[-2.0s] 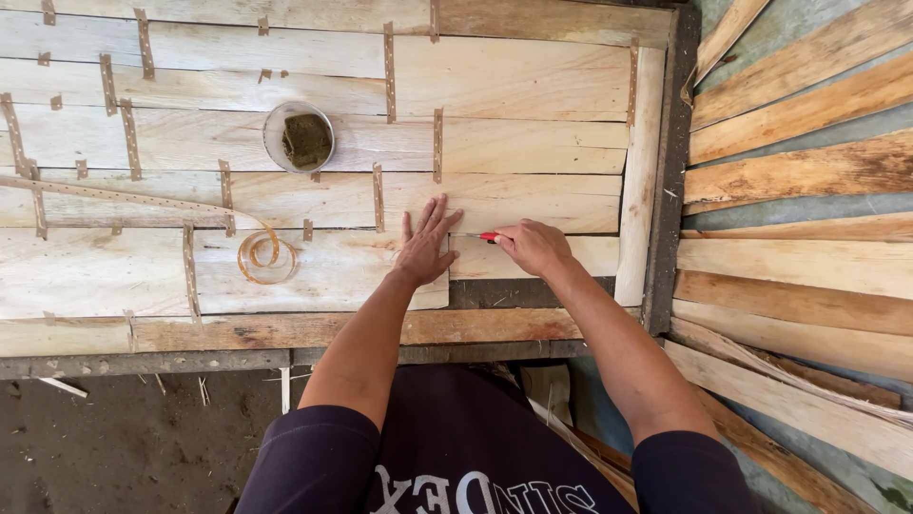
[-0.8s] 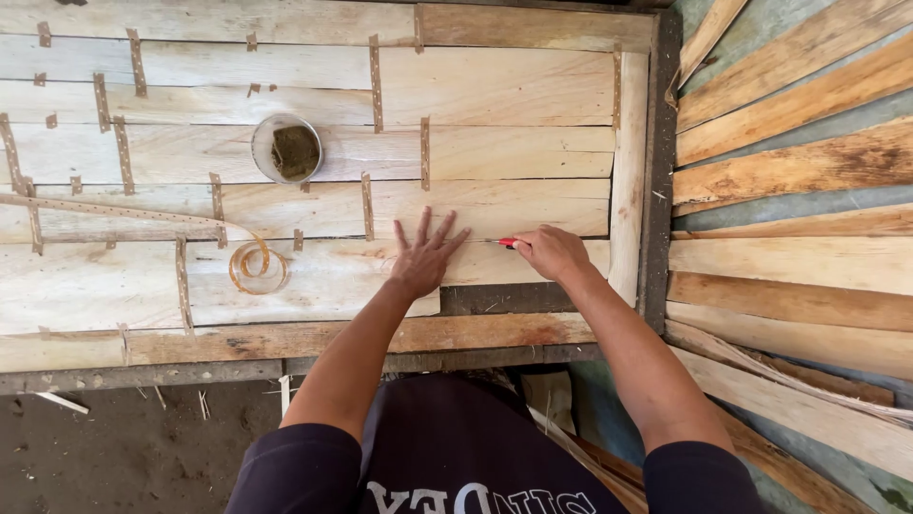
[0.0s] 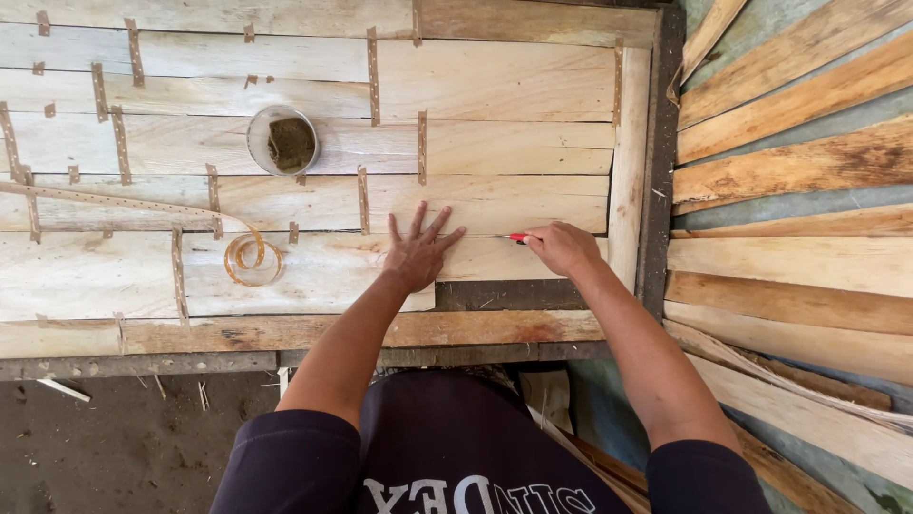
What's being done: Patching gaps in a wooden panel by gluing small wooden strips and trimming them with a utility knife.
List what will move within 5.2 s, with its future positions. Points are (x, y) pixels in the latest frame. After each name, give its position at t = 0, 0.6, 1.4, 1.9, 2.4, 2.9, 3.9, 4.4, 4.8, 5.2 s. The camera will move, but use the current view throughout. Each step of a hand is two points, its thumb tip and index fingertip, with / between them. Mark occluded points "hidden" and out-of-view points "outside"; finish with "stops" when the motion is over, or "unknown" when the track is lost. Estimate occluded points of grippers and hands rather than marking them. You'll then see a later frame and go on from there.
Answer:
red utility knife: (518, 237) (552, 236) (617, 232) (499, 233) (483, 232) (482, 236) (496, 268) (488, 328) (500, 272) (496, 263)
pale wood veneer strip: (514, 260) (514, 260) (514, 260) (515, 264) (545, 265) (542, 266) (544, 271) (530, 268) (542, 269) (546, 268)
thin wood sliver: hidden hidden hidden hidden hidden hidden (541, 250) (483, 356) stops
left hand: (441, 252)/(465, 228) (444, 252)/(465, 227) (445, 251)/(466, 232) (441, 257)/(446, 225) (446, 263)/(434, 233) (442, 257)/(441, 246) (443, 270)/(449, 235) (444, 277)/(444, 236) (448, 286)/(438, 237) (446, 283)/(437, 247)
right hand: (525, 237)/(525, 235) (561, 237)/(561, 236) (631, 233)/(631, 247) (502, 240)/(510, 236) (486, 248)/(495, 235) (489, 252)/(494, 236) (506, 280)/(505, 267) (490, 341)/(488, 342) (497, 291)/(507, 263) (502, 286)/(504, 254)

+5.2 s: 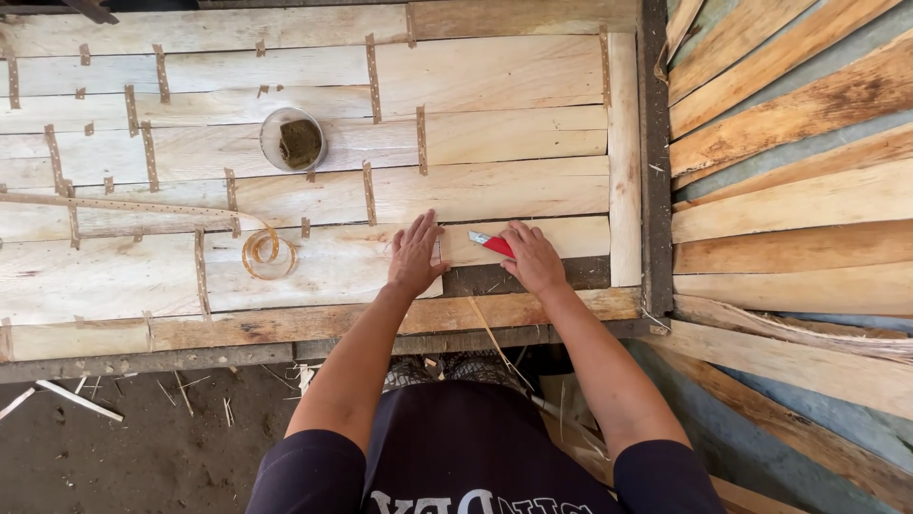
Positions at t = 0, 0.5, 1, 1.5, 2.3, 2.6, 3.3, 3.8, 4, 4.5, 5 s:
red utility knife: (496, 244) (497, 244) (496, 244) (498, 237) (508, 213) (505, 214) (505, 213) (504, 216) (503, 217) (479, 221) (403, 256)
pale wood veneer strip: (542, 238) (542, 235) (542, 233) (542, 233) (532, 237) (532, 237) (530, 240) stops
left hand: (449, 267)/(440, 233) (450, 262)/(439, 229) (447, 262)/(443, 234) (453, 261)/(450, 223) (449, 262)/(450, 225) (451, 259)/(452, 225) (450, 261)/(450, 226) (447, 262)/(449, 226) (446, 261)/(448, 226) (438, 260)/(428, 253) (376, 270)/(371, 265)
right hand: (503, 267)/(504, 234) (502, 263)/(506, 232) (501, 261)/(506, 232) (496, 254)/(505, 228) (500, 229)/(517, 203) (496, 231)/(517, 202) (497, 234)/(517, 193) (500, 236)/(516, 197) (502, 237)/(513, 199) (487, 230)/(486, 213) (412, 252)/(417, 239)

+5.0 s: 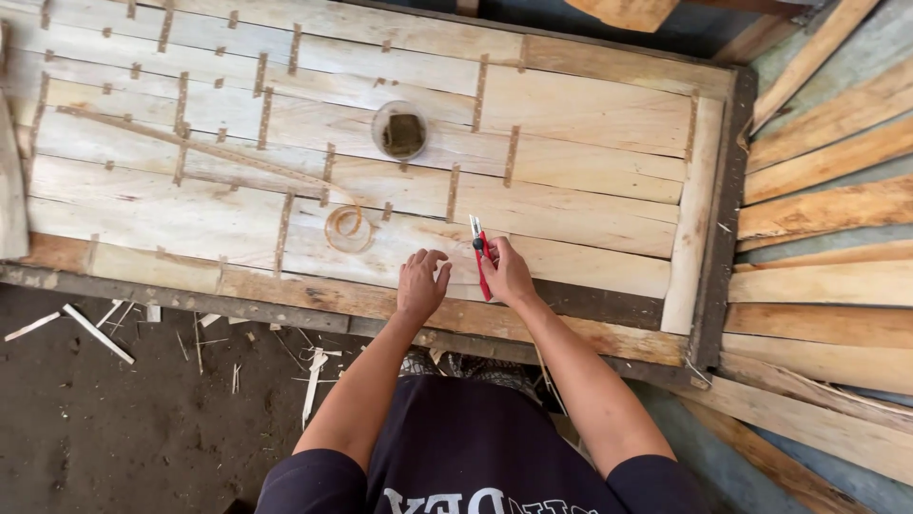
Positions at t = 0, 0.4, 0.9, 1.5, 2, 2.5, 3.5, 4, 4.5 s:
red utility knife: (482, 257) (449, 250) (440, 248) stops
curled piece of brown perforated tape: (347, 227) (347, 224) (345, 200) (352, 208) (371, 218) (360, 213) (348, 199) (400, 202) (528, 212)
long brown perforated tape: (207, 148) (207, 148) (182, 136) (185, 139) (347, 179) stops
clear plastic cup with sponge: (399, 131) (399, 131) (399, 131) (399, 131) (399, 131) (399, 131) (400, 136) (491, 163) (558, 173)
left hand: (449, 266)/(444, 260) (360, 237)/(344, 218) (342, 218)/(344, 217) (333, 204)/(333, 206) (313, 199)/(326, 181) (338, 185)/(334, 160) (339, 179)/(348, 190) (408, 194)/(411, 207) (535, 215)/(535, 225)
right hand: (483, 258)/(490, 246) (447, 251)/(455, 240) (331, 210)/(345, 187) (337, 203)/(343, 202) (366, 183)/(361, 184) (356, 172)/(347, 167) (412, 152)/(429, 140) (499, 183)/(511, 171) (567, 193)/(583, 183)

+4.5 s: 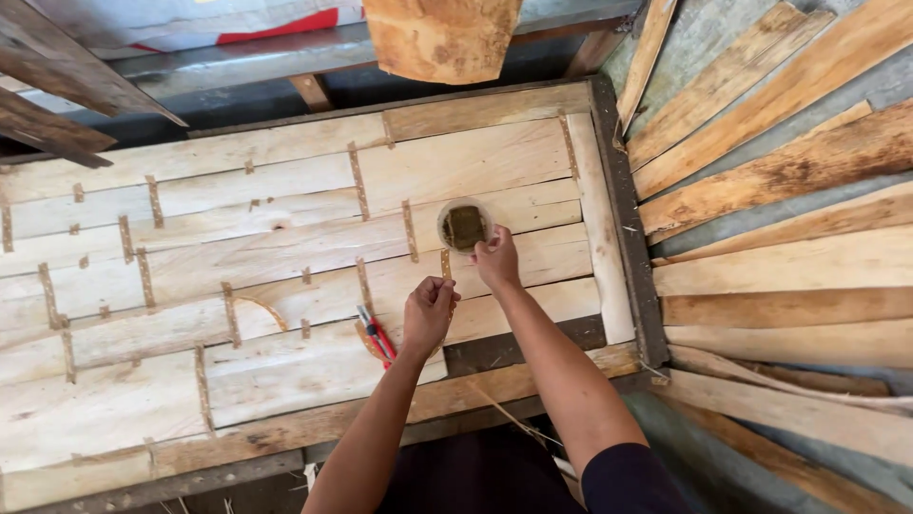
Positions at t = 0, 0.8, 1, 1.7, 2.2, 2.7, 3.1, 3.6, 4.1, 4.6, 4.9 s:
curled piece of brown perforated tape: (447, 274) (501, 268) (504, 272) (483, 244) (462, 225) (462, 223) (460, 226) (453, 259) (449, 273) (447, 287) (440, 294)
left hand: (450, 281)/(455, 289) (503, 279)/(498, 284) (505, 285)/(503, 294) (479, 262)/(484, 273) (460, 245)/(464, 269) (463, 243)/(463, 269) (464, 245)/(464, 270) (449, 279)/(456, 307) (436, 313)/(443, 339) (428, 326)/(437, 350) (427, 326)/(436, 349)
right hand: (478, 242)/(490, 227) (502, 273)/(499, 277) (508, 255)/(508, 261) (486, 220)/(481, 224) (455, 238)/(486, 204) (454, 235)/(490, 202) (453, 230)/(487, 200) (454, 229)/(480, 218) (457, 227)/(480, 216) (465, 222)/(485, 213) (473, 206)/(486, 195)

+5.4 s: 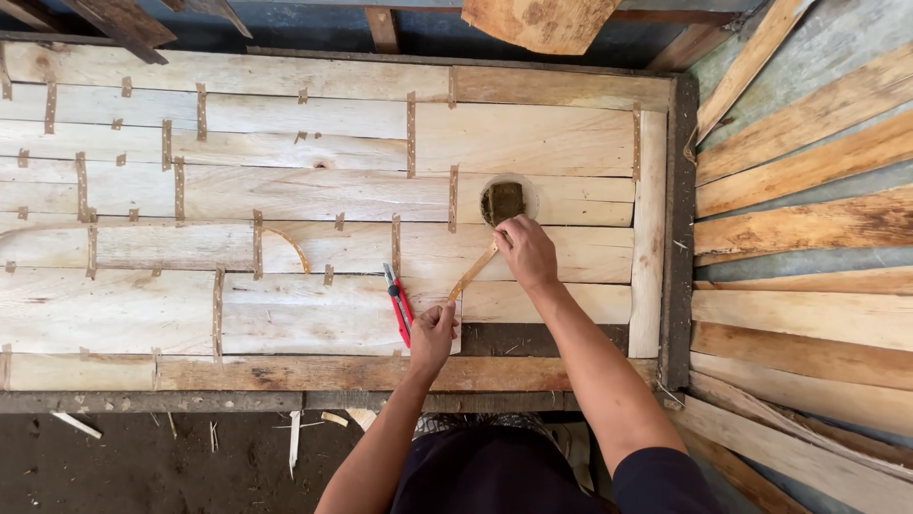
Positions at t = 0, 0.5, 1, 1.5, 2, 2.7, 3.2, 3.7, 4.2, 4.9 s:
curled piece of brown perforated tape: (472, 273) (548, 265) (621, 283) (632, 271) stops
left hand: (451, 303)/(454, 330) (519, 308)/(523, 319) (612, 313)/(606, 321) (635, 296)/(624, 307) (630, 295)/(619, 307) (627, 296)/(618, 306) (606, 218)/(601, 196) (615, 220)/(614, 186) (632, 246)/(623, 195) (629, 242)/(629, 198)
right hand: (494, 234)/(501, 233) (594, 212)/(599, 212) (643, 195)/(646, 197) (633, 182)/(638, 183) (626, 182)/(632, 182) (626, 182)/(634, 181) (627, 180)/(636, 178) stops

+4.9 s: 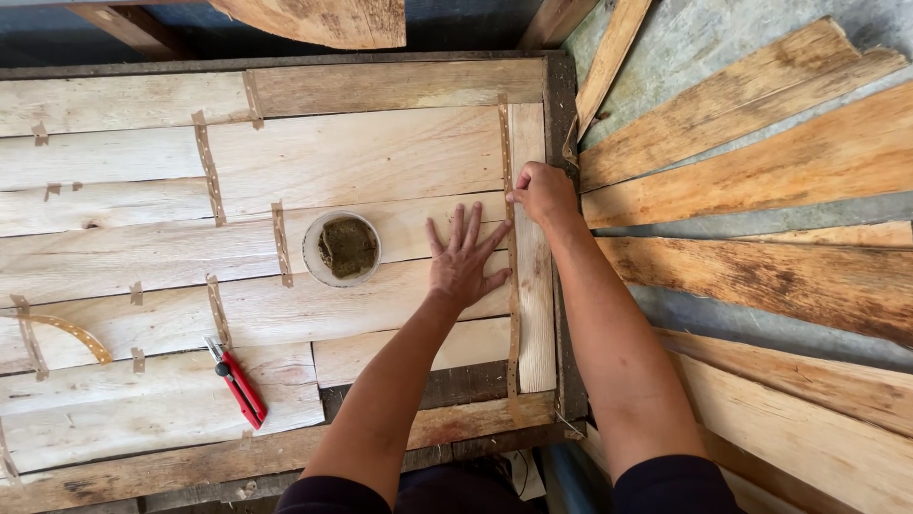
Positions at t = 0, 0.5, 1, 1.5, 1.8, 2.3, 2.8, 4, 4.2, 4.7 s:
right hand: (507, 197)/(521, 193) (504, 196)/(522, 192) (502, 198)/(520, 194) (504, 197)/(522, 195) (501, 204)/(522, 192) (504, 211)/(523, 194) (507, 221)/(525, 208) (513, 220)/(527, 219) (515, 218)/(532, 211) (514, 238)/(529, 220)

